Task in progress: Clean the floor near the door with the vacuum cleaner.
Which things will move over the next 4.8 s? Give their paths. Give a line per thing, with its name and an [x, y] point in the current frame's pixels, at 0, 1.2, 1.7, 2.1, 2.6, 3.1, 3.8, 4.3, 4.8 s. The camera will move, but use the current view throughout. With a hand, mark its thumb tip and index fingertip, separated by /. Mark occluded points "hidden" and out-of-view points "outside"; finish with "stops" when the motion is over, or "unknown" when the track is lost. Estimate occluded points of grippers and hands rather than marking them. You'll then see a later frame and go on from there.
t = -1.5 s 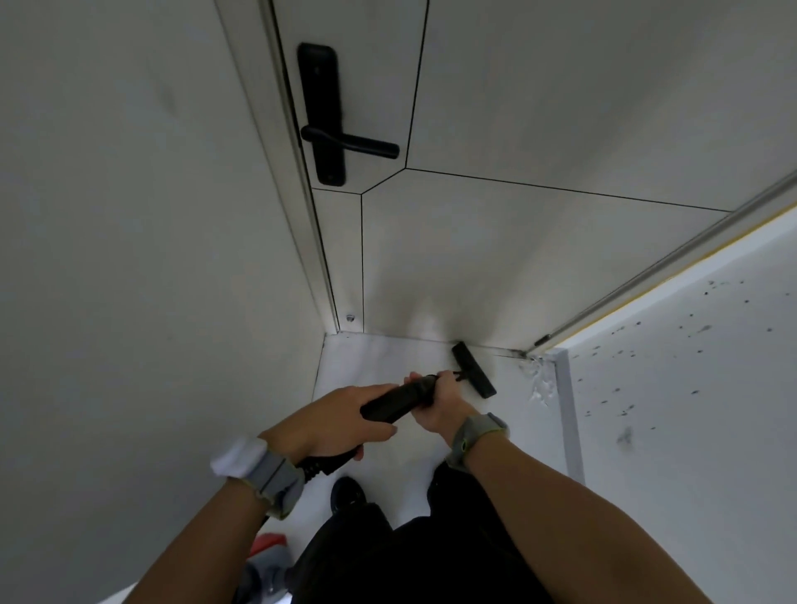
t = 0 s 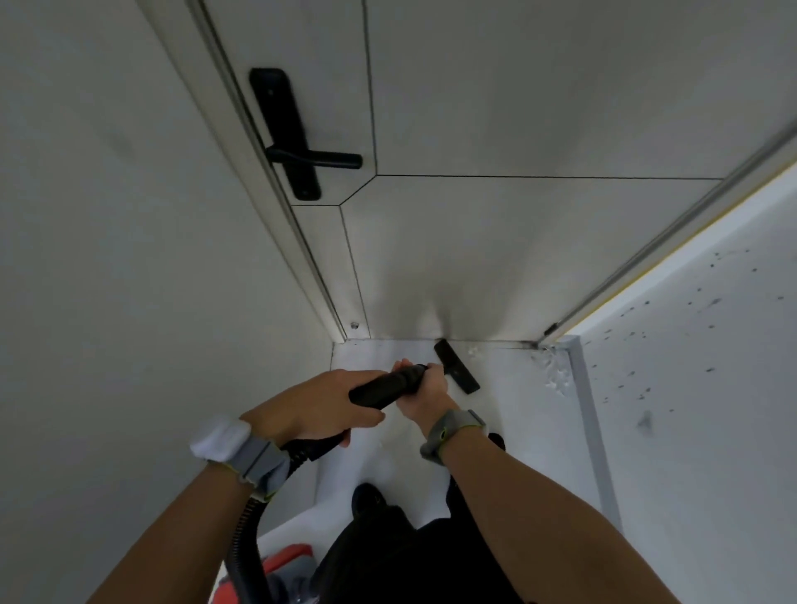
vacuum cleaner wand with black handle and floor head: [401, 382] [505, 377] [520, 403] [436, 385] [500, 380] [540, 378] [489, 441] [495, 446] [582, 421]
left hand: [383, 413]/[399, 381] [499, 402]/[510, 370] [513, 421]/[525, 399] [420, 408]/[434, 380] [490, 400]/[501, 371] [533, 393]/[548, 367] [460, 486]/[488, 436] [465, 505]/[500, 452] [566, 454]/[586, 409]
right hand: [425, 360]/[403, 362] [525, 363]/[503, 364] [551, 399]/[523, 393] [467, 372]/[441, 375] [527, 368]/[507, 366] [557, 369]/[527, 381] [510, 406]/[497, 421] [514, 410]/[506, 419] [579, 394]/[578, 407]

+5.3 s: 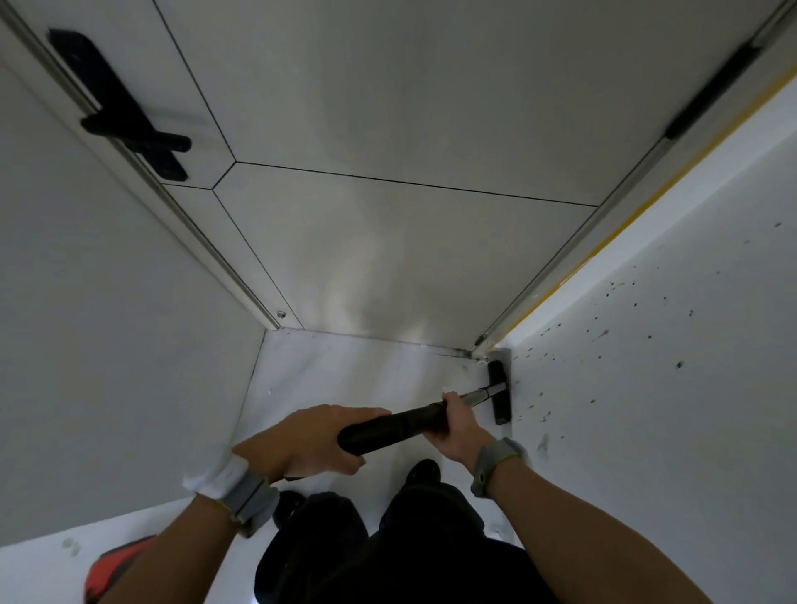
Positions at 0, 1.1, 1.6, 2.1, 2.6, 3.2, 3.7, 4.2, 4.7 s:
vacuum cleaner wand with black handle and floor head: [412, 422] [380, 428] [397, 415] [416, 433] [290, 435] [369, 443] [424, 416] [420, 430] [425, 440]
left hand: [362, 455]/[395, 410] [333, 460]/[365, 414] [356, 447]/[380, 403] [379, 465]/[404, 418] [225, 489]/[259, 439] [323, 482]/[351, 426] [395, 455]/[414, 403] [390, 468]/[414, 416] [391, 475]/[422, 427]
right hand: [436, 396]/[430, 405] [415, 403]/[408, 411] [421, 390]/[417, 399] [443, 406]/[437, 412] [330, 401]/[323, 413] [403, 413]/[398, 423] [449, 388]/[445, 398] [444, 397]/[442, 406] [453, 407]/[449, 415]

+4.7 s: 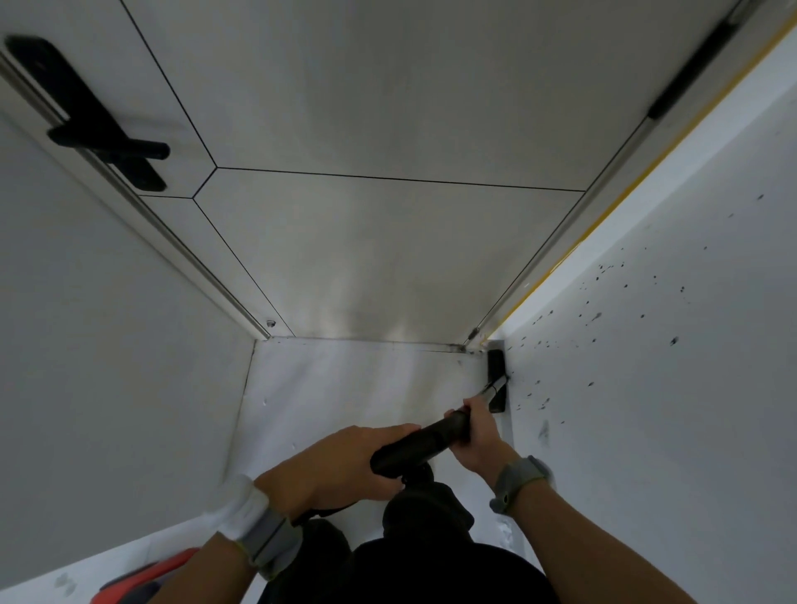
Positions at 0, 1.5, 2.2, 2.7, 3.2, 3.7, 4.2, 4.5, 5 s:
vacuum cleaner wand with black handle and floor head: [435, 437] [434, 417] [401, 472] outside outside outside outside outside outside
left hand: [406, 477]/[433, 424] [414, 453]/[426, 400] [359, 516]/[391, 464] outside outside outside outside outside outside
right hand: [458, 402]/[455, 410] [456, 385]/[455, 393] [432, 439]/[424, 449] [336, 552]/[329, 563] outside outside outside outside outside

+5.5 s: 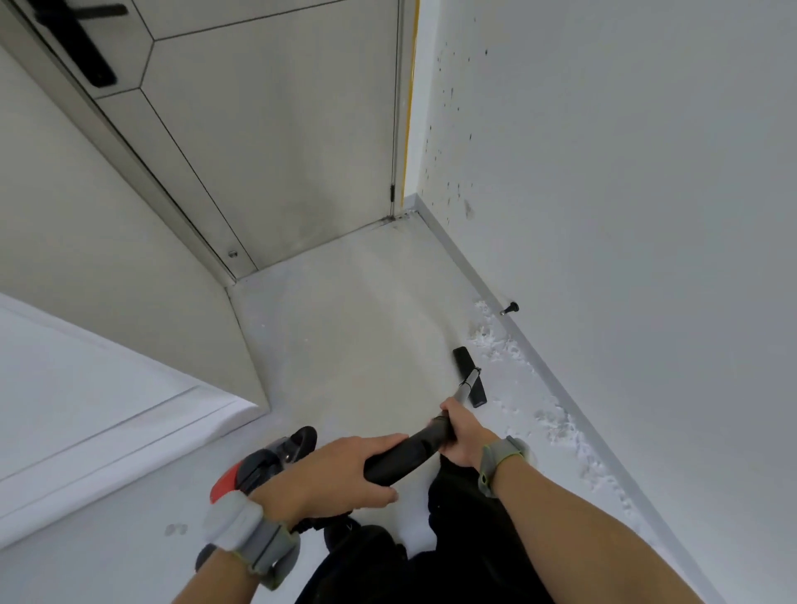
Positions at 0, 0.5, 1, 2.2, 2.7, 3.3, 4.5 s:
vacuum cleaner wand with black handle and floor head: [421, 445] [468, 379] [425, 353] [451, 272] [416, 279] [386, 282] [389, 242]
left hand: [401, 487]/[422, 435] [466, 404]/[468, 359] [422, 374]/[430, 332] [447, 277]/[456, 262] [405, 286]/[417, 265] [370, 290]/[386, 268] [369, 242]/[389, 230]
right hand: [434, 408]/[436, 416] [470, 355]/[473, 361] [431, 333]/[435, 340] [472, 269]/[463, 269] [443, 270]/[429, 274] [413, 273]/[408, 277] [415, 243]/[405, 242]

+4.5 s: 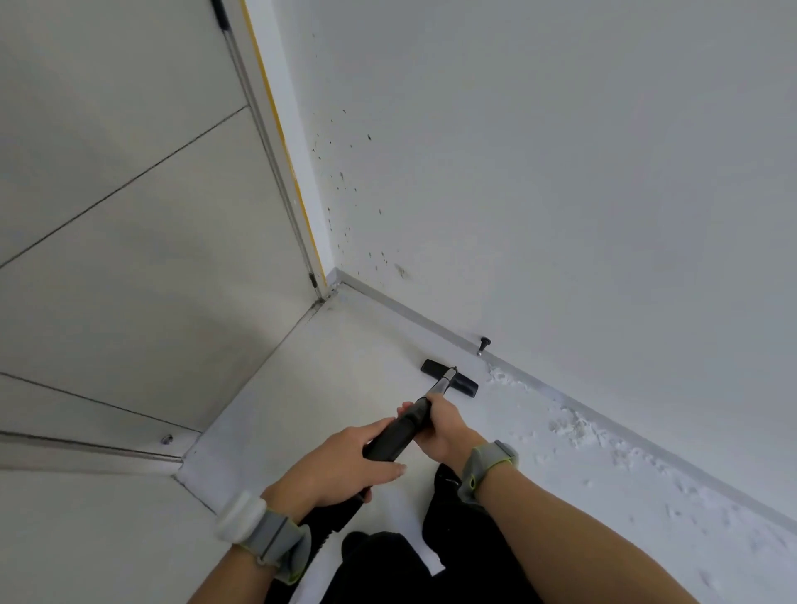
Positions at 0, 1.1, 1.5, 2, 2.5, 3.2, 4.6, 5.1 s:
vacuum cleaner wand with black handle and floor head: [407, 425] [514, 452] [560, 502] outside outside outside [592, 509] outside
left hand: [406, 464]/[409, 422] [534, 497]/[522, 447] [594, 564]/[572, 495] outside outside outside [635, 568]/[601, 499] outside
right hand: [423, 396]/[413, 401] [516, 416]/[512, 422] [558, 462]/[547, 464] outside outside outside [582, 463]/[575, 471] [587, 547]/[576, 548]

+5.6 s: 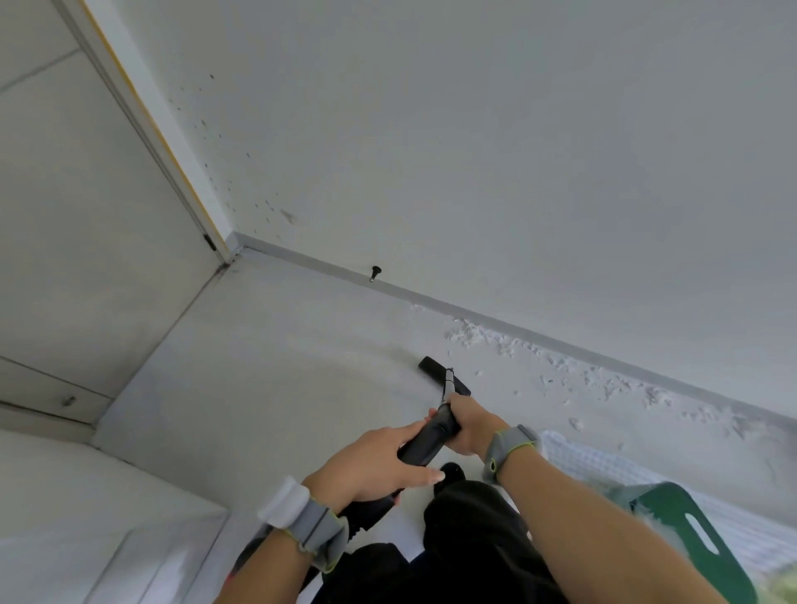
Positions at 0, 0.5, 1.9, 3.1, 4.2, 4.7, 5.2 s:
vacuum cleaner wand with black handle and floor head: [435, 431] [490, 392] [502, 444] [410, 354] [316, 271] [366, 273] [447, 285]
left hand: [444, 471]/[436, 417] [512, 420]/[495, 377] [522, 483]/[508, 434] [415, 372]/[419, 346] [311, 270]/[316, 252] [361, 272]/[370, 256] [446, 278]/[453, 265]
right hand: [442, 403]/[436, 407] [488, 367]/[481, 373] [507, 409]/[499, 420] [422, 337]/[416, 341] [331, 257]/[327, 268] [381, 267]/[376, 270] [459, 280]/[452, 288]

